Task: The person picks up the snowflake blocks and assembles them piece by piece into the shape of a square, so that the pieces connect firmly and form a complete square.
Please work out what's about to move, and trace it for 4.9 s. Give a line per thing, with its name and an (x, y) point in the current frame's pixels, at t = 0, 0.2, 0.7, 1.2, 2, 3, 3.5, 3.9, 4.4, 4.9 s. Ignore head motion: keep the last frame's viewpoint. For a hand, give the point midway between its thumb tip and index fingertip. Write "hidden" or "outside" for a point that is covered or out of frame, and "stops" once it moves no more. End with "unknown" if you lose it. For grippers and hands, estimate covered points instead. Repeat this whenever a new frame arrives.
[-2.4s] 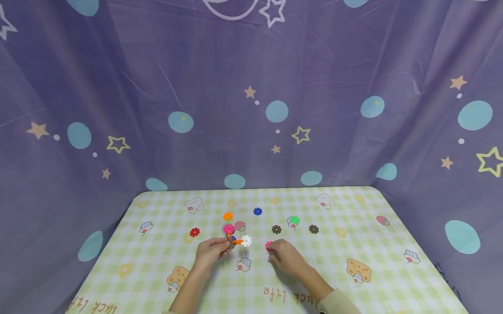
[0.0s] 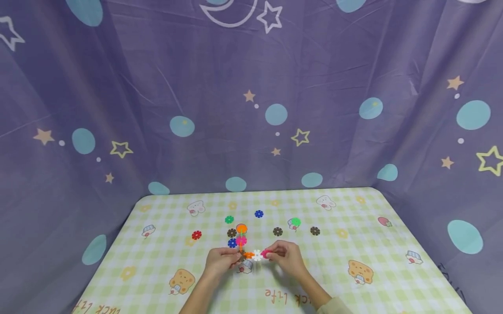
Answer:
multicolored snowflake block assembly: (244, 250) (246, 250) (245, 244) (236, 241) (235, 244) (239, 250) (240, 250) (242, 251) stops
pink snowflake block: (266, 254) (267, 253) (267, 243) (257, 240) (257, 244) (259, 253) (260, 254) (262, 255) stops
brown snowflake block: (277, 231) (277, 231) (277, 231) (277, 232) (275, 258) (270, 258) (269, 252) stops
left hand: (235, 254) (237, 254) (236, 248) (227, 245) (226, 247) (229, 254) (230, 253) (232, 254) stops
right hand: (261, 254) (261, 253) (260, 242) (268, 240) (267, 258) (264, 258) (264, 250) stops

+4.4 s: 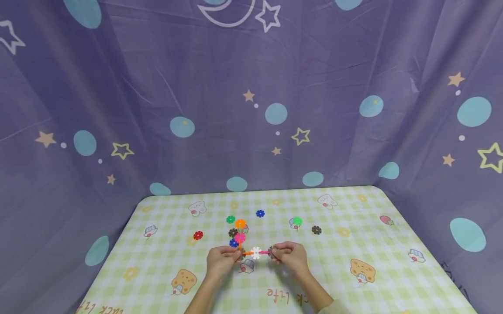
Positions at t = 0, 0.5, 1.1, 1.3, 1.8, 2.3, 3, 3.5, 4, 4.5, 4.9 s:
multicolored snowflake block assembly: (244, 248) (245, 247) (246, 241) (248, 238) (253, 226) (246, 228) (234, 223) (233, 224) (235, 224) (236, 225) (241, 226)
pink snowflake block: (264, 252) (266, 253) (258, 259) (259, 255) (256, 245) (248, 245) (237, 241) stops
brown snowflake block: (272, 252) (273, 252) (265, 265) (265, 261) (260, 253) (252, 253) (241, 248) stops
brown snowflake block: (317, 230) (317, 230) (317, 230) (317, 230) (317, 230) (317, 230) (313, 233) (284, 249) (284, 250) (279, 253) (262, 252)
left hand: (234, 253) (235, 251) (234, 237) (235, 240) (250, 253) (243, 253) (232, 249) stops
right hand: (267, 249) (267, 249) (260, 262) (261, 259) (257, 252) (268, 249) (302, 236) (277, 251) (277, 249) (272, 252) (257, 251)

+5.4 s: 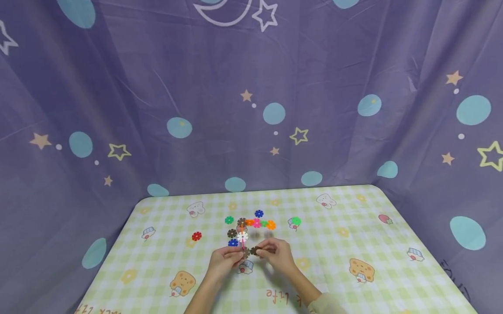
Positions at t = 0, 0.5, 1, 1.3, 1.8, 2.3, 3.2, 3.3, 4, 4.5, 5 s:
multicolored snowflake block assembly: (245, 227) (247, 228) (245, 226) (238, 226) (234, 224) (232, 225) (237, 228) (237, 228) (240, 225) (236, 217) (209, 214)
pink snowflake block: (243, 245) (245, 247) (244, 245) (237, 244) (234, 241) (232, 242) (235, 244) (236, 244) (239, 244) (235, 236) (211, 231)
brown snowflake block: (245, 252) (246, 255) (246, 253) (240, 252) (237, 248) (236, 249) (238, 252) (239, 252) (241, 253) (238, 245) (214, 238)
brown snowflake block: (255, 250) (252, 253) (253, 250) (246, 249) (243, 244) (242, 247) (244, 249) (245, 249) (247, 250) (244, 243) (220, 234)
light green snowflake block: (296, 221) (296, 221) (296, 221) (295, 220) (274, 239) (266, 257) (257, 249) (257, 248) (255, 250) (252, 241) (230, 231)
left hand: (237, 252) (238, 254) (239, 252) (233, 251) (230, 247) (228, 248) (230, 251) (231, 251) (233, 252) (229, 244) (207, 237)
right hand: (251, 250) (248, 253) (254, 245) (279, 228) (264, 251) (258, 256) (253, 248) (252, 246) (250, 248) (247, 237) (226, 253)

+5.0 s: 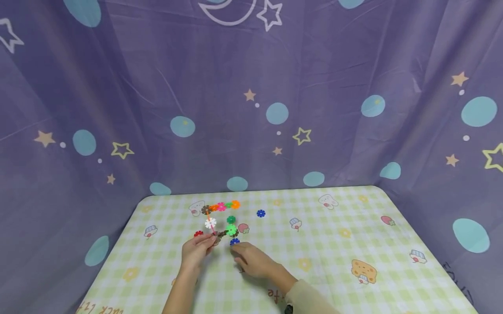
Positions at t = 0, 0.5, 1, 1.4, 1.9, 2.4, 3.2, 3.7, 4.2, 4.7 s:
multicolored snowflake block assembly: (211, 214) (214, 218) (220, 222) (222, 223) (227, 225) (232, 226) (236, 225) (227, 219) (208, 217) (212, 219)
pink snowflake block: (213, 230) (216, 235) (220, 238) (222, 240) (227, 243) (231, 244) (233, 243) (227, 236) (210, 231) (213, 234)
brown snowflake block: (216, 237) (219, 242) (223, 245) (224, 247) (229, 250) (232, 251) (235, 251) (230, 244) (213, 237) (216, 241)
brown snowflake block: (222, 234) (225, 239) (229, 242) (230, 244) (235, 247) (239, 249) (241, 250) (237, 241) (220, 234) (222, 238)
light green snowflake block: (232, 230) (233, 235) (238, 239) (239, 241) (243, 245) (248, 248) (250, 250) (245, 239) (228, 231) (230, 235)
blue snowflake block: (235, 242) (262, 245) (277, 249) (275, 251) (265, 252) (259, 247) (258, 248) (252, 236) (234, 227) (237, 231)
brown snowflake block: (233, 233) (233, 233) (233, 233) (233, 233) (233, 233) (233, 233) (233, 233) (233, 233) (235, 233) (256, 243)
left hand: (209, 236) (211, 242) (215, 244) (216, 246) (221, 248) (225, 250) (228, 250) (221, 243) (205, 236) (207, 240)
right hand: (228, 252) (254, 254) (271, 248) (269, 251) (259, 251) (256, 247) (255, 249) (248, 238) (229, 243) (250, 250)

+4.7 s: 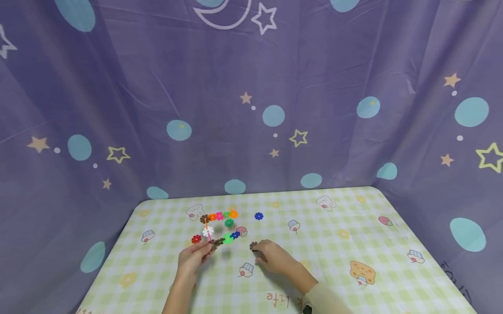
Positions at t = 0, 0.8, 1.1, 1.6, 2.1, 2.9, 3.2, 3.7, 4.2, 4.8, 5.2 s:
multicolored snowflake block assembly: (209, 222) (216, 224) (221, 225) (226, 229) (230, 230) (237, 224) (242, 227) (248, 213) (246, 213) (222, 209) (219, 209)
pink snowflake block: (211, 238) (216, 241) (220, 243) (226, 246) (228, 247) (231, 242) (233, 241) (236, 224) (233, 222) (209, 218) (206, 220)
brown snowflake block: (214, 244) (218, 248) (222, 251) (227, 254) (229, 255) (231, 250) (231, 248) (231, 231) (228, 228) (204, 224) (201, 226)
brown snowflake block: (220, 242) (226, 245) (229, 247) (233, 251) (235, 253) (237, 251) (237, 250) (237, 234) (233, 233) (209, 228) (206, 230)
light green snowflake block: (228, 238) (233, 243) (237, 246) (242, 250) (244, 252) (245, 253) (245, 254) (243, 240) (239, 238) (215, 232) (212, 234)
blue snowflake block: (235, 235) (241, 239) (245, 243) (250, 249) (252, 250) (254, 254) (254, 257) (251, 246) (245, 244) (221, 237) (218, 237)
brown snowflake block: (254, 246) (271, 250) (269, 253) (263, 249) (261, 250) (262, 255) (261, 261) (256, 251) (250, 250) (227, 240) (225, 242)
left hand: (205, 244) (210, 246) (214, 249) (219, 252) (221, 253) (223, 248) (224, 245) (240, 251) (241, 250) (217, 242) (215, 242)
right hand: (248, 254) (264, 250) (263, 252) (258, 248) (255, 247) (254, 251) (254, 257) (252, 247) (246, 246) (258, 230) (252, 228)

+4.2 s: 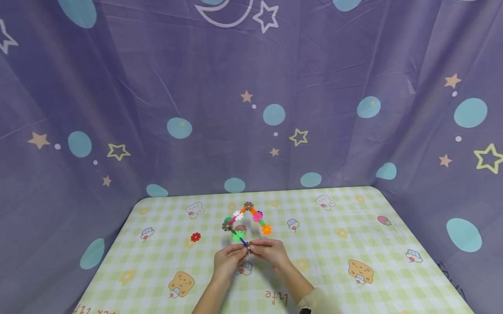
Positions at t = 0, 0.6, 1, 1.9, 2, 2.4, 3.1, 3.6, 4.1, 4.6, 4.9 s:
multicolored snowflake block assembly: (246, 211) (222, 207) (219, 208) (229, 211) (229, 211) (231, 211) (237, 216) (244, 221) (246, 217) (252, 221) (253, 224)
pink snowflake block: (233, 221) (209, 216) (206, 218) (215, 219) (215, 219) (216, 219) (223, 222) (229, 225) (231, 220) (237, 222) (239, 224)
brown snowflake block: (227, 226) (203, 222) (201, 224) (209, 224) (209, 224) (209, 224) (216, 226) (222, 228) (224, 223) (230, 224) (231, 226)
brown snowflake block: (233, 231) (209, 226) (206, 227) (213, 229) (214, 229) (214, 229) (220, 232) (225, 233) (227, 230) (233, 230) (233, 232)
light green snowflake block: (238, 236) (214, 230) (212, 232) (218, 234) (218, 235) (219, 234) (225, 238) (228, 239) (231, 236) (235, 237) (235, 239)
blue snowflake block: (244, 242) (221, 235) (218, 235) (224, 239) (224, 240) (224, 240) (230, 244) (232, 244) (234, 242) (236, 244) (235, 246)
brown snowflake block: (249, 249) (227, 238) (224, 240) (229, 244) (229, 244) (229, 244) (235, 248) (236, 251) (237, 248) (239, 250) (238, 253)
blue snowflake block: (260, 213) (260, 213) (260, 213) (268, 250) (268, 254) (269, 254) (269, 256) (259, 259) (249, 246) (247, 246) (245, 250)
left hand: (240, 248) (217, 240) (215, 240) (219, 244) (219, 245) (220, 246) (226, 249) (227, 250) stops
right hand: (245, 244) (257, 228) (252, 227) (262, 263) (262, 263) (260, 256) (261, 257) (252, 256) (245, 244) (243, 246) (242, 249)

